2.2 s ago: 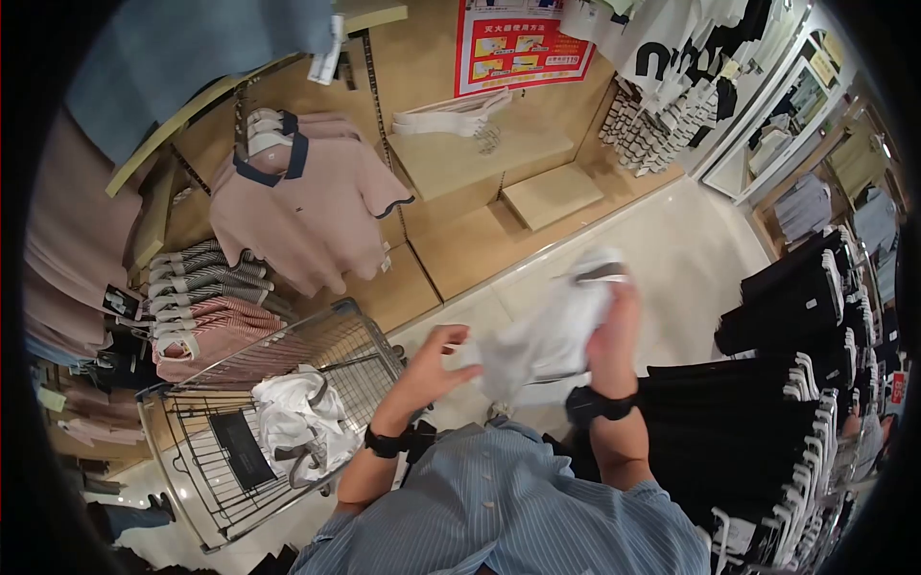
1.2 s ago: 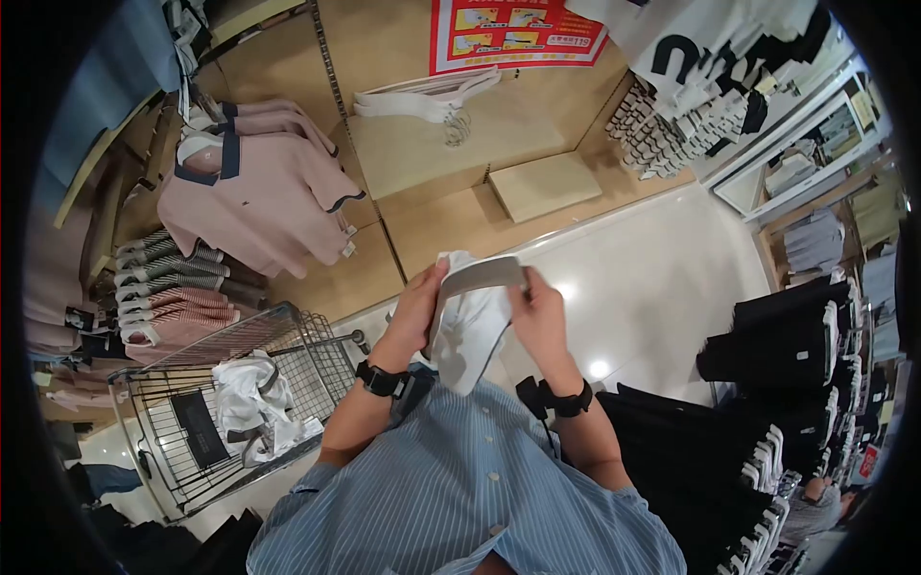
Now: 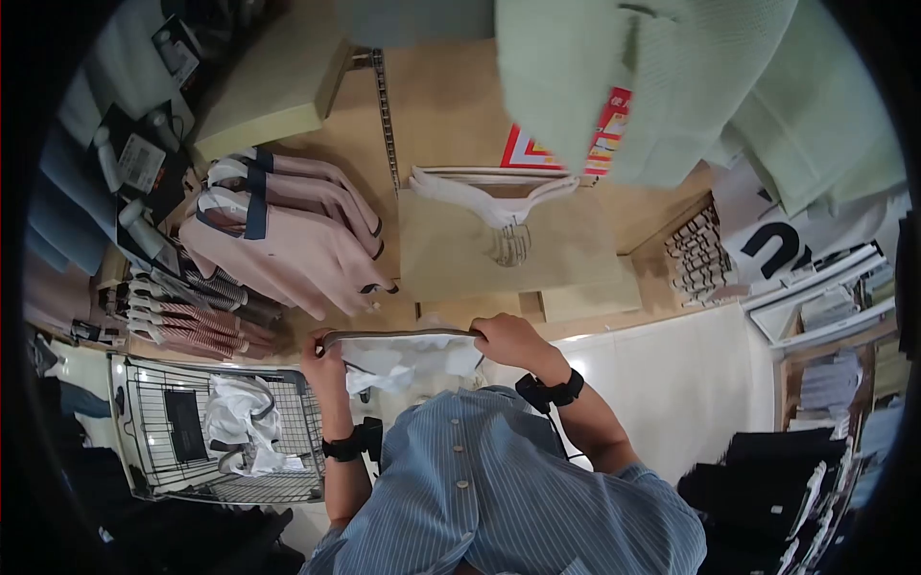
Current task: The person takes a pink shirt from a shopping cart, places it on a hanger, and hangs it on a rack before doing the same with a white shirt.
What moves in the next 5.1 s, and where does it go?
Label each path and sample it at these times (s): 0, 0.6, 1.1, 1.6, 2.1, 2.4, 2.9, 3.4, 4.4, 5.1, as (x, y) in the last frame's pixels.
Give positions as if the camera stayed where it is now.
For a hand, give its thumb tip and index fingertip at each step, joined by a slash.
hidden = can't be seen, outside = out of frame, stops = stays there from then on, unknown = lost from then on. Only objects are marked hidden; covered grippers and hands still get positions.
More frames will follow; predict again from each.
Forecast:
white polo shirt with brown collar: (406, 359) (412, 369) (392, 413) (356, 408) (373, 389) (424, 404) (502, 437) (523, 444) (559, 459) (536, 433)
white plastic hanger: (499, 208) (499, 208) (494, 208) (499, 244) (553, 369) (586, 385) (627, 406) (629, 422) (609, 430) (611, 434)
left hand: (330, 337)/(329, 329) (361, 381)/(356, 366) (360, 412)/(351, 396) (341, 399)/(334, 389) (356, 388)/(350, 378) (396, 399)/(389, 389) (464, 421)/(453, 415) (474, 420)/(463, 413) (532, 437)/(530, 426) (566, 459)/(575, 444)
right hand: (479, 340)/(481, 335) (542, 214)/(527, 190) (534, 196)/(527, 192) (558, 288)/(568, 283) (578, 393)/(591, 383) (608, 405)/(618, 399) (647, 413)/(654, 411) (652, 426)/(657, 419) (621, 441)/(624, 432) (604, 451)/(610, 435)

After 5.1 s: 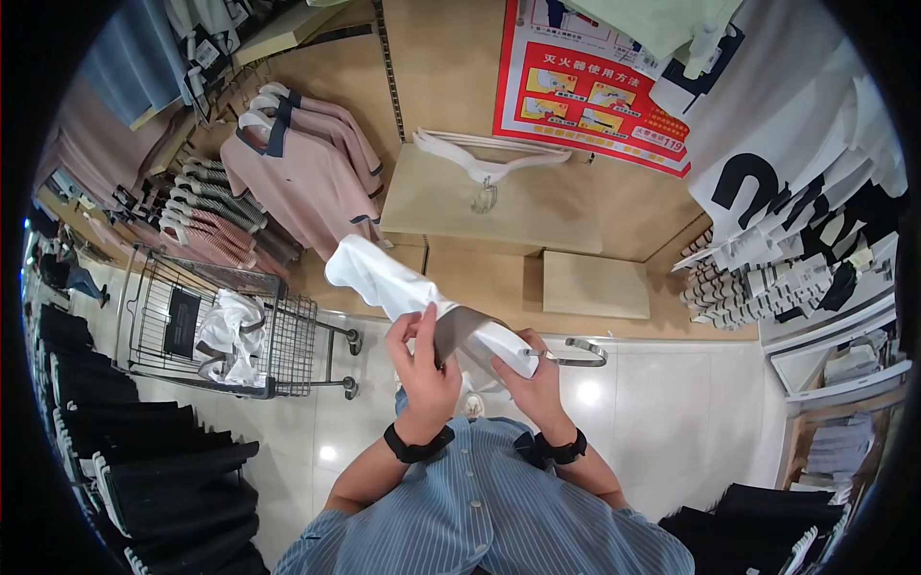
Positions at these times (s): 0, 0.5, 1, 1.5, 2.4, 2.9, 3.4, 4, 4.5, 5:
white polo shirt with brown collar: (403, 295) (427, 298) (432, 296) (416, 283) (420, 318) (396, 337) (433, 378) (401, 367) (387, 340) (353, 293)
white plastic hanger: (504, 345) (489, 321) (470, 258) (460, 242) (458, 280) (428, 323) (419, 349) (387, 321) (393, 304) (347, 246)
left hand: (438, 348)/(430, 306) (462, 357)/(452, 340) (444, 410)/(434, 391) (430, 410)/(419, 397) (399, 379)/(401, 385) (406, 362)/(374, 343) (399, 361)/(398, 341) (356, 337)/(346, 318) (337, 319)/(319, 287) (330, 281)/(327, 267)
right hand: (491, 362)/(504, 349) (466, 346)/(470, 326) (450, 268)/(455, 257) (436, 246)/(444, 237) (438, 301)/(443, 291) (433, 341)/(447, 322) (454, 360)/(446, 344) (436, 357)/(443, 306) (459, 334)/(470, 306) (371, 272)/(384, 249)

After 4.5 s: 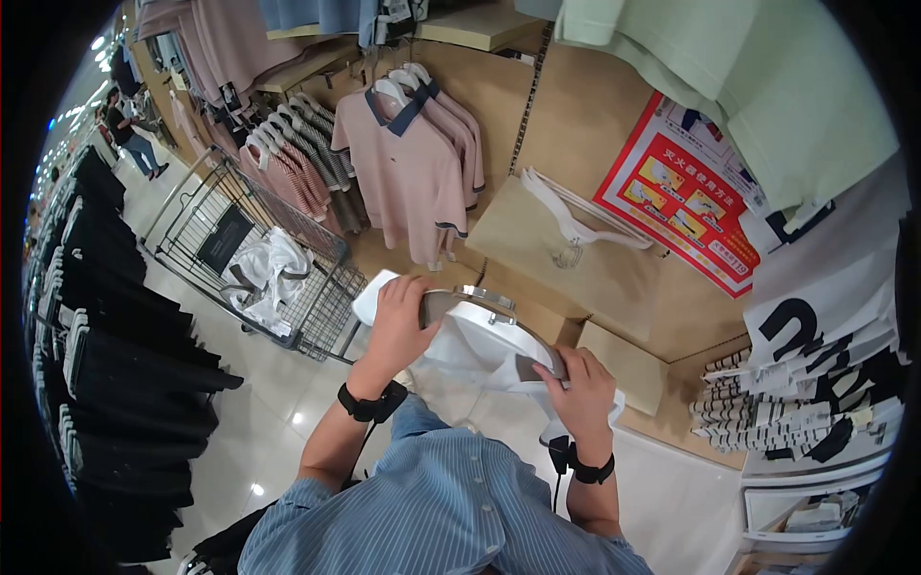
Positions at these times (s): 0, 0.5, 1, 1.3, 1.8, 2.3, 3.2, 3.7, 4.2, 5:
white polo shirt with brown collar: (475, 352) (443, 296) (376, 191) (362, 159) (361, 157) (361, 173) (371, 185) (371, 179) stops
white plastic hanger: (492, 323) (453, 250) (393, 151) (373, 124) (375, 129) stops
left hand: (431, 315)/(431, 280) (417, 274)/(418, 260) (370, 186)/(369, 187) (358, 171)/(355, 169) (368, 179)/(364, 168) (359, 186)/(361, 174) (367, 203)/(367, 208) (367, 211)/(369, 211) stops
right hand: (539, 371)/(559, 351) (479, 286)/(499, 271) (393, 172)/(411, 161) (372, 140)/(389, 131) (380, 138)/(396, 123) (374, 192)/(393, 192) (377, 201)/(390, 203) (376, 210)/(378, 216) stops

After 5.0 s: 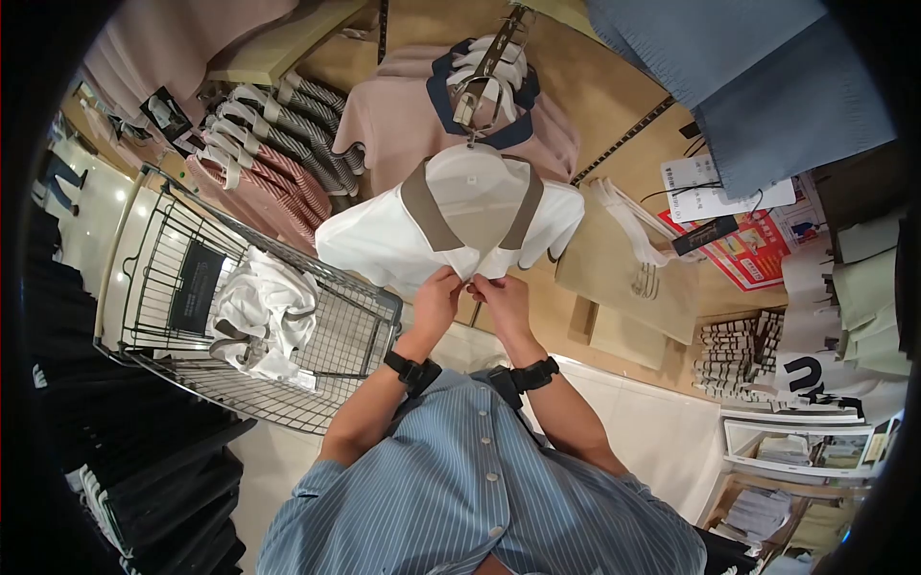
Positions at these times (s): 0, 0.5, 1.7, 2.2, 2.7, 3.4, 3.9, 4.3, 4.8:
white polo shirt with brown collar: (453, 223) (446, 217) (451, 225) (444, 221) (430, 219) (440, 240) (431, 236) stops
left hand: (460, 283)/(464, 278) (457, 248)/(440, 250) (470, 267)/(472, 256) (449, 258)/(442, 262) (442, 239)/(438, 222) (456, 231)/(454, 227) stops
right hand: (478, 275)/(474, 279) (492, 272)/(486, 279) (483, 259)/(482, 268) (488, 273)/(491, 259) (495, 263)/(484, 254) (473, 250)/(474, 237) (472, 246)/(477, 234) stops

